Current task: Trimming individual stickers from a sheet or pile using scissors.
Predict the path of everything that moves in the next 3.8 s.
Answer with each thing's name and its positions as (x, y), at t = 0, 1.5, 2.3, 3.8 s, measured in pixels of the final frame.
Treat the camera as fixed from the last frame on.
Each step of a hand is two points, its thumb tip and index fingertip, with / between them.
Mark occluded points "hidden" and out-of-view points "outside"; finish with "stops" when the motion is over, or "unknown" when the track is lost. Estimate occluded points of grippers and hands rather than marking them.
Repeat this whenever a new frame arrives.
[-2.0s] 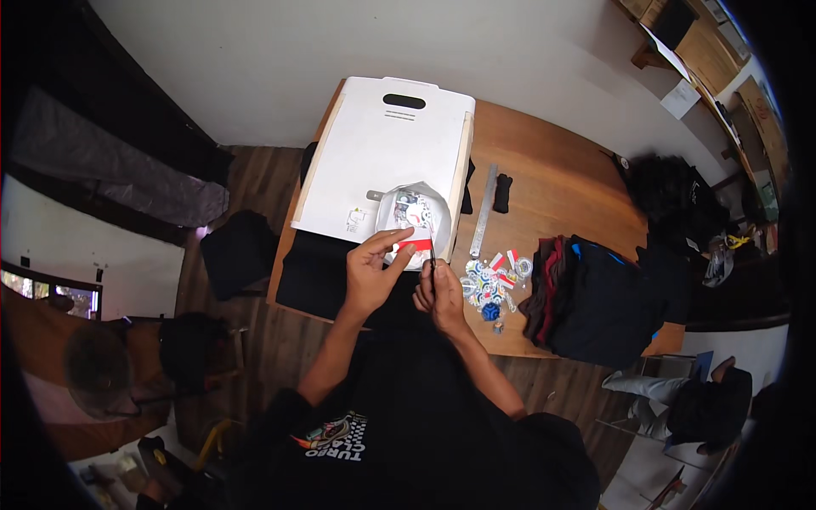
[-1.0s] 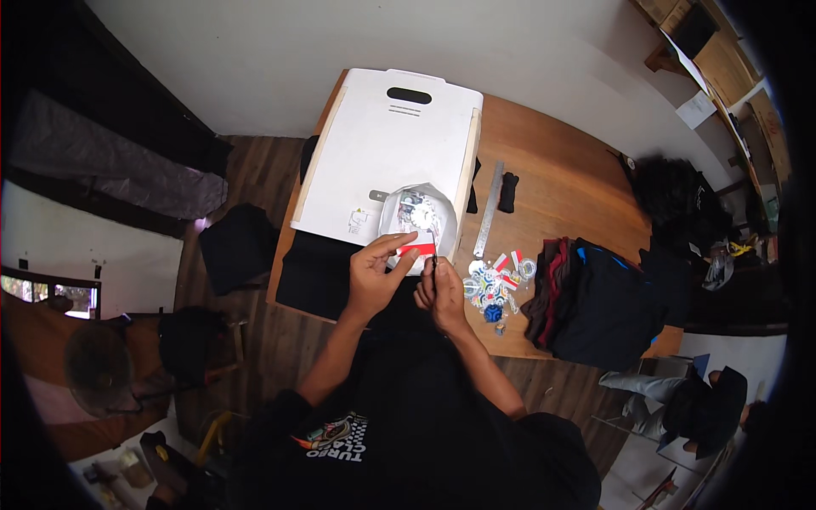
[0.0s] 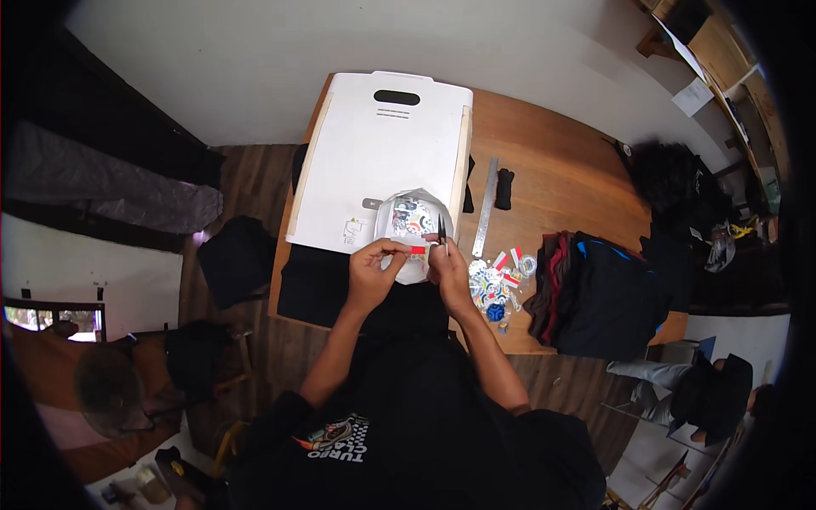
black thread snips: (441, 233) (457, 250) (459, 249) (513, 324)
red and white rectangular sticker: (416, 249) (422, 252) (425, 249) (506, 274)
left hand: (401, 249)/(402, 240) (405, 255)/(406, 247) (381, 239)/(379, 229) (392, 322)/(389, 309)
right hand: (430, 245)/(419, 240) (429, 249)/(429, 251) (432, 247)/(432, 250) (500, 314)/(495, 314)

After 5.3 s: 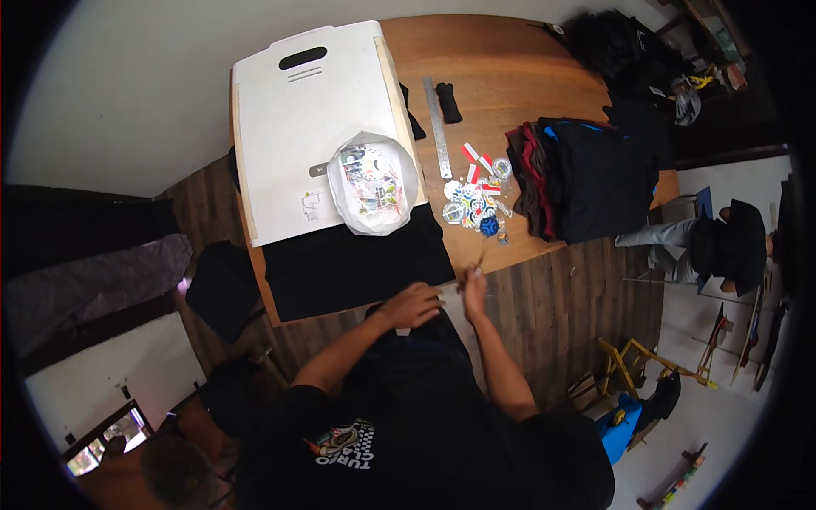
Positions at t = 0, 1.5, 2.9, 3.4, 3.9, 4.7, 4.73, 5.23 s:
black thread snips: (478, 261) (469, 192) (465, 195) (460, 201) (453, 207) (455, 195) stops
left hand: (428, 311)/(434, 301) (339, 326)/(339, 323) (380, 306)/(373, 302) stops
right hand: (464, 258)/(458, 270) (463, 195)/(461, 184) (456, 204)/(454, 191) (439, 211)/(436, 187) (443, 209)/(442, 192) (443, 200)/(446, 180) stops

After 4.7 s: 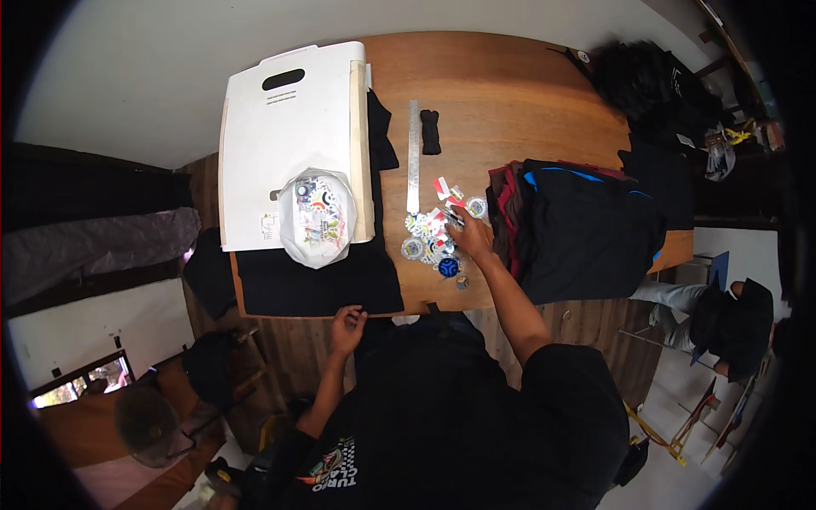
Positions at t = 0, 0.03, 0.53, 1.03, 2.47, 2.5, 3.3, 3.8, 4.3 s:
black thread snips: (455, 221) (456, 221) (462, 218) (468, 216) (473, 210) (473, 209) (484, 208) stops
left hand: (359, 313)/(355, 307) (359, 313)/(355, 307) (357, 313)/(353, 307) (357, 313)/(353, 307) (439, 201)/(440, 199) (439, 200)/(441, 198) (439, 187)/(446, 193) (426, 182)/(438, 185) (436, 186)/(442, 187)
right hand: (441, 223)/(449, 204) (442, 224)/(449, 203) (441, 223)/(451, 206) (446, 226)/(461, 213) (448, 213)/(460, 223) (449, 213)/(461, 223) (457, 207)/(466, 218) stops

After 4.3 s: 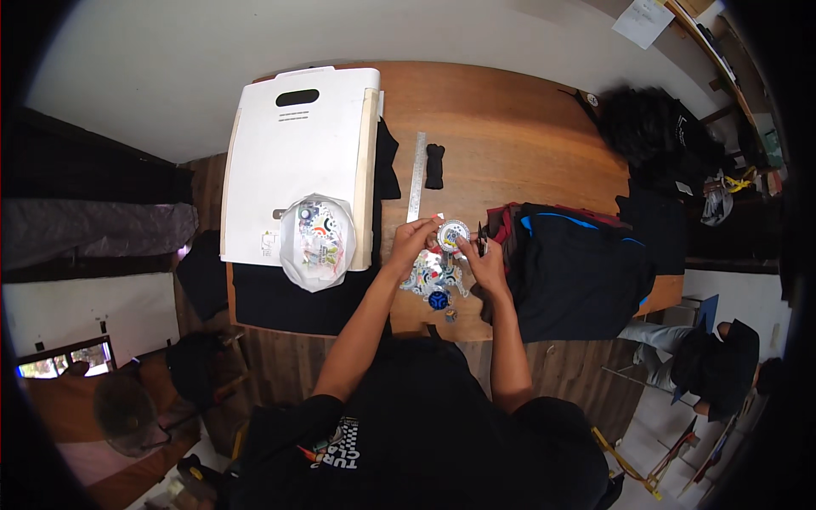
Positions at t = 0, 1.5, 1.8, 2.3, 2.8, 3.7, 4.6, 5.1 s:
black thread snips: (482, 240) (484, 242) (483, 240) (476, 229) (451, 224) (401, 241) (382, 261) (380, 259)
round white sticker with yellow and blue logo: (453, 235) (456, 234) (455, 236) (439, 232) (415, 233) (361, 234) (354, 235) (356, 240)
left hand: (434, 216)/(440, 217) (432, 216)/(438, 211) (442, 230)/(441, 214) (431, 232)/(431, 214) (407, 232)/(406, 215) (353, 235)/(353, 218) (343, 236)/(345, 213) (344, 239)/(346, 218)
right hand: (454, 238)/(460, 246) (457, 238)/(459, 245) (457, 236)/(458, 238) (446, 230)/(448, 229) (418, 233)/(424, 230) (390, 243)/(381, 241) (385, 256)/(367, 267) (383, 254)/(366, 266)

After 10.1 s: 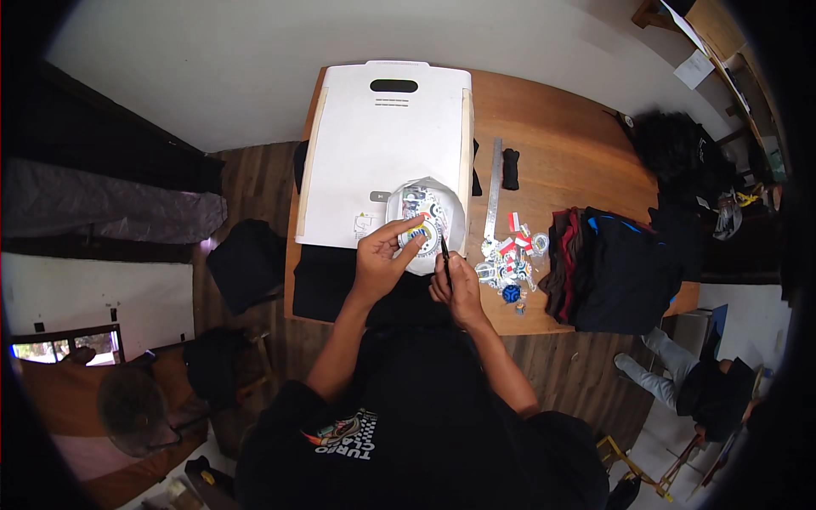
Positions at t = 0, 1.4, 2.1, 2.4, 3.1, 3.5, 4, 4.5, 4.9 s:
black thread snips: hidden hidden (446, 257) (445, 259) (449, 254) (451, 257) (453, 262) (460, 257) (470, 251)
round white sticker with yellow and blue logo: hidden hidden (421, 237) (421, 237) (420, 237) (412, 253) (410, 246) (407, 240) (405, 234)

